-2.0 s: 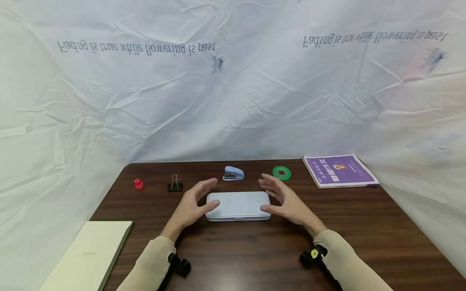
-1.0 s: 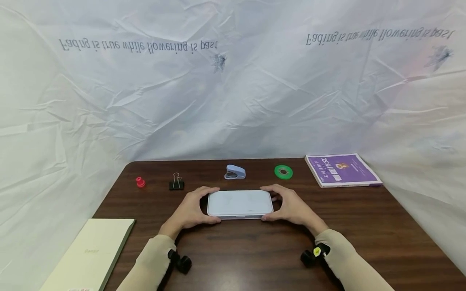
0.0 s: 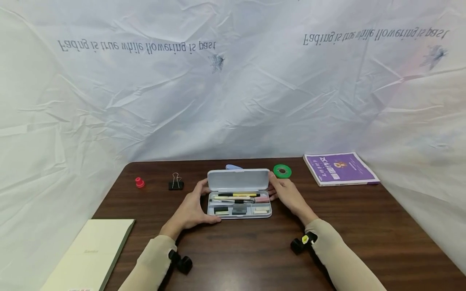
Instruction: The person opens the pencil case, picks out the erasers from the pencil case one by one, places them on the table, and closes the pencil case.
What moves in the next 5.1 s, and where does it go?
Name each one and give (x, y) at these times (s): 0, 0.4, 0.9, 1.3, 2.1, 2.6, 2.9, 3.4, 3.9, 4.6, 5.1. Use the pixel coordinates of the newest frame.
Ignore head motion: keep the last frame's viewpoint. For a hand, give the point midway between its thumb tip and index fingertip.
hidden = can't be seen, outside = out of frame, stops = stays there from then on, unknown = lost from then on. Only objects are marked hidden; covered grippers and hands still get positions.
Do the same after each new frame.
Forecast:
salmon pink eraser: (262, 199) (262, 199) (262, 199) (262, 199) (261, 200) (261, 200) (265, 193) (296, 179) (310, 189) (311, 197) (312, 197)
right hand: (269, 183) (268, 183) (271, 182) (277, 176) (259, 202) (260, 203) (268, 194) (300, 182) (313, 192) (311, 201) (295, 184)

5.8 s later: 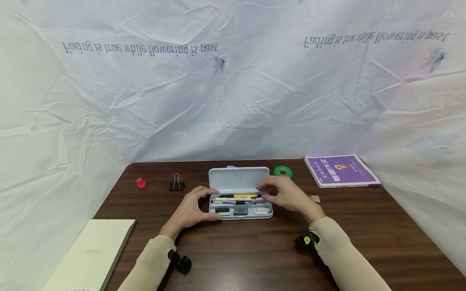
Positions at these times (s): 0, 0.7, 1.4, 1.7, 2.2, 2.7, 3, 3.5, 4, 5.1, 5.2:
light pink eraser: (262, 200) (262, 200) (288, 178) (302, 184) (315, 206) (317, 210) stops
right hand: (262, 195) (259, 201) (291, 181) (306, 187) (317, 209) (318, 216) (318, 217) (310, 206) (287, 193) (263, 211) (263, 212)

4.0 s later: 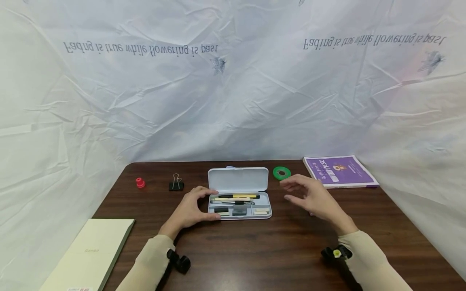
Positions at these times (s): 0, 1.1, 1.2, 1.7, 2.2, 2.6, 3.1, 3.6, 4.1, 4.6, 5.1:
white eraser: (261, 209) (260, 209) (260, 209) (261, 208) (267, 196) (285, 184) (285, 193) (285, 199) stops
right hand: (285, 193) (262, 211) (262, 212) (263, 211) (270, 199) (288, 187) (287, 196) (286, 201) (287, 188) (272, 185) (261, 204)

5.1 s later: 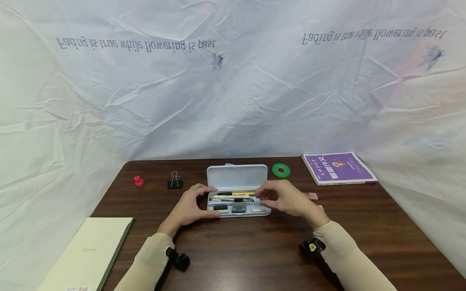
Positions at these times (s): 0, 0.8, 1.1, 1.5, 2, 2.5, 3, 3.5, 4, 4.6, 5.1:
white eraser: (259, 210) (258, 210) (259, 208) (277, 188) (288, 199) (288, 207) stops
right hand: (260, 201) (256, 212) (259, 207) (279, 189) (291, 201) (289, 211) (284, 193) (264, 177) (243, 186) (238, 206) (237, 209)

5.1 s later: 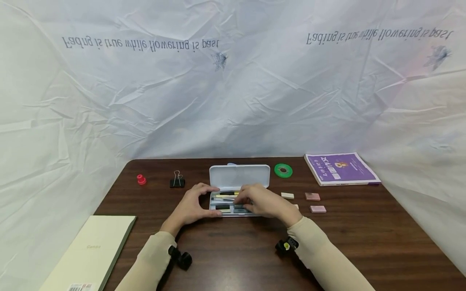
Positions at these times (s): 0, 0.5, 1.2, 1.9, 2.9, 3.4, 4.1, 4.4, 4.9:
gray eraser: (240, 205) (254, 186) (308, 194) (320, 222) (324, 226) stops
blue-gray eraser: (240, 210) (240, 210) (240, 210) (240, 210) (240, 210) (240, 210) (238, 210) (238, 210) (254, 197)
right hand: (239, 208) (257, 187) (314, 199) (326, 227) (311, 204) (268, 196) (238, 210) (236, 214) (252, 201)

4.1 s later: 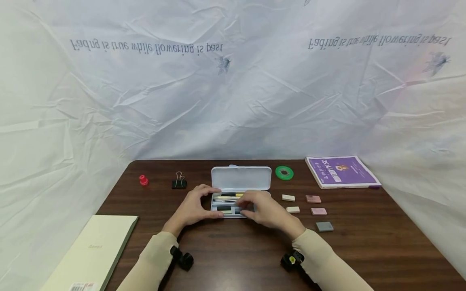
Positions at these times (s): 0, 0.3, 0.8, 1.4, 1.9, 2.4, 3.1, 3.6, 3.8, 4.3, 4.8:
blue-gray eraser: (240, 211) (240, 211) (255, 198) (296, 204) (298, 220) (301, 228) stops
right hand: (239, 211) (238, 215) (254, 202) (298, 207) (300, 224) (300, 233) (277, 193) (244, 186) (232, 187) (221, 204) (220, 211)

